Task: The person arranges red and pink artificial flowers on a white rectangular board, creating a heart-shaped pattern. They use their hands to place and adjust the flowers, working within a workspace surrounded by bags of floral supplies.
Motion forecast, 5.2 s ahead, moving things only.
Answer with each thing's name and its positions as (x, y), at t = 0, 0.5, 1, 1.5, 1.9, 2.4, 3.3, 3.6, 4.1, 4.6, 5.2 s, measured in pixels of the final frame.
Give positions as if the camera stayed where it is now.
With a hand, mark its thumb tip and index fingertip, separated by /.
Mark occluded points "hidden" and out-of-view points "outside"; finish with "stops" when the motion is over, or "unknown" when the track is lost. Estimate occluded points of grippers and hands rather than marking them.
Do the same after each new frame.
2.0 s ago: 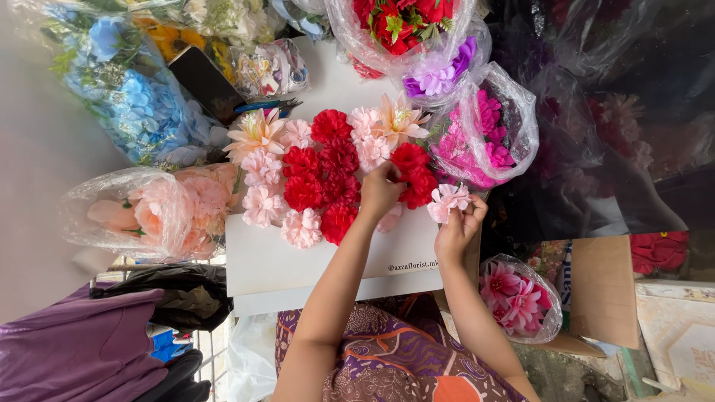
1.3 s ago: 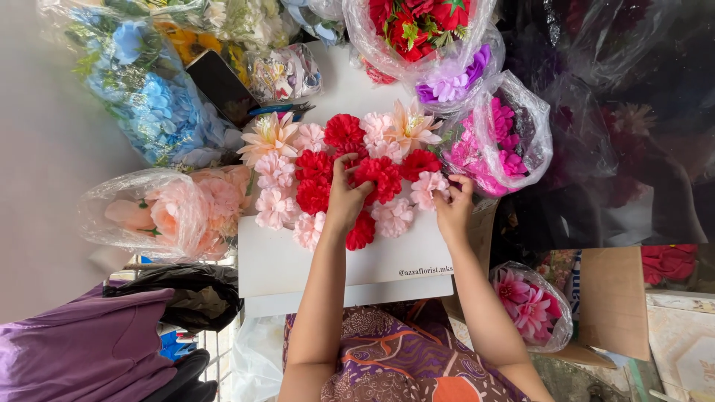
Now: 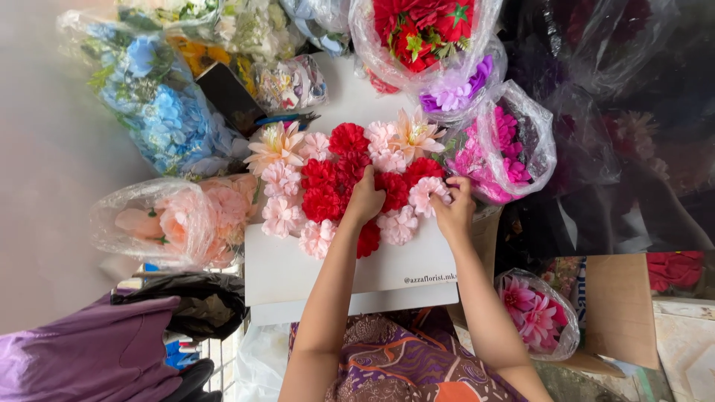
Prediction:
red artificial carnation: (423, 171) (423, 171) (422, 170) (424, 169) (468, 191) (457, 204) (401, 163) (396, 150) (400, 154) (392, 154) (392, 154)
light pink artificial carnation: (390, 159) (390, 159) (390, 159) (400, 155) (421, 157) stops
left hand: (381, 195)/(380, 176) (379, 192)/(384, 169) (385, 162)/(377, 154) (385, 160)/(384, 156) (405, 155)/(404, 147) (423, 163)/(417, 159) (394, 173)/(395, 162) (387, 152)/(382, 141) (395, 158)/(383, 147) (353, 155)/(357, 138) (312, 246)/(315, 228)
right hand: (431, 196)/(446, 183) (429, 201)/(443, 180) (427, 172)/(440, 154) (432, 168)/(435, 164) (479, 199)/(488, 197) (460, 207)/(478, 205) (426, 202)/(432, 190) (384, 206)/(389, 190) (388, 207)/(391, 195) (384, 212)/(383, 196) (374, 224)/(363, 208)

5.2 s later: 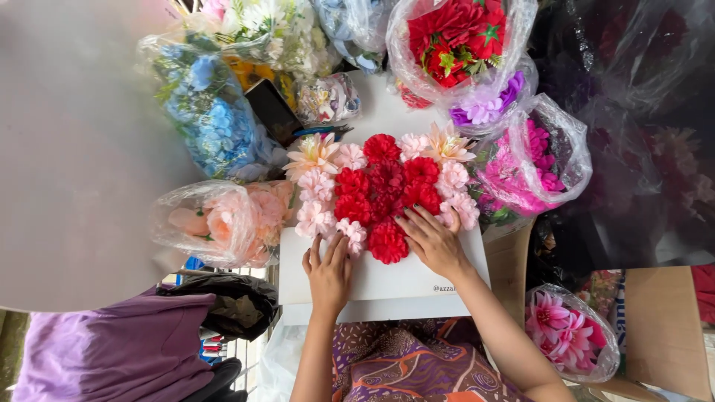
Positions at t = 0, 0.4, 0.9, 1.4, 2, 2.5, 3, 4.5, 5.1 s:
left hand: (346, 256)/(349, 238) (360, 255)/(364, 238) (352, 245)/(352, 238) (357, 243)/(355, 239) (354, 240)/(331, 222) (330, 213)/(324, 212) (329, 211)/(326, 209) (393, 237)/(386, 216) (385, 232)/(385, 216)
right hand: (406, 236)/(397, 220) (402, 247)/(395, 235) (407, 245)/(399, 238) (406, 246)/(398, 238) (398, 254)/(394, 239) (404, 248)/(399, 239) (405, 249)/(399, 240) (412, 246)/(419, 219) (411, 248)/(418, 223)

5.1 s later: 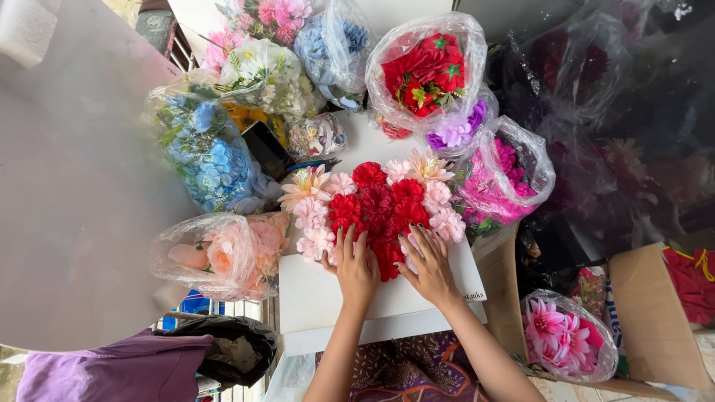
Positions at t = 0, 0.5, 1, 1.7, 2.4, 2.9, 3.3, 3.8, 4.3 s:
left hand: (368, 250)/(366, 233) (384, 215)/(364, 197) (383, 190)/(366, 167) (385, 196)/(368, 183) (383, 188)/(371, 179) (391, 177)/(388, 161) (390, 172)/(390, 168) (392, 176)/(395, 171) (372, 185)/(370, 179)
right hand: (394, 263)/(398, 237) (396, 263)/(399, 239) (393, 266)/(397, 242) (400, 175)/(391, 171) (412, 184)/(408, 178) (411, 182)/(421, 157) (404, 192)/(424, 152) (406, 192)/(424, 154) (408, 175)/(400, 151)

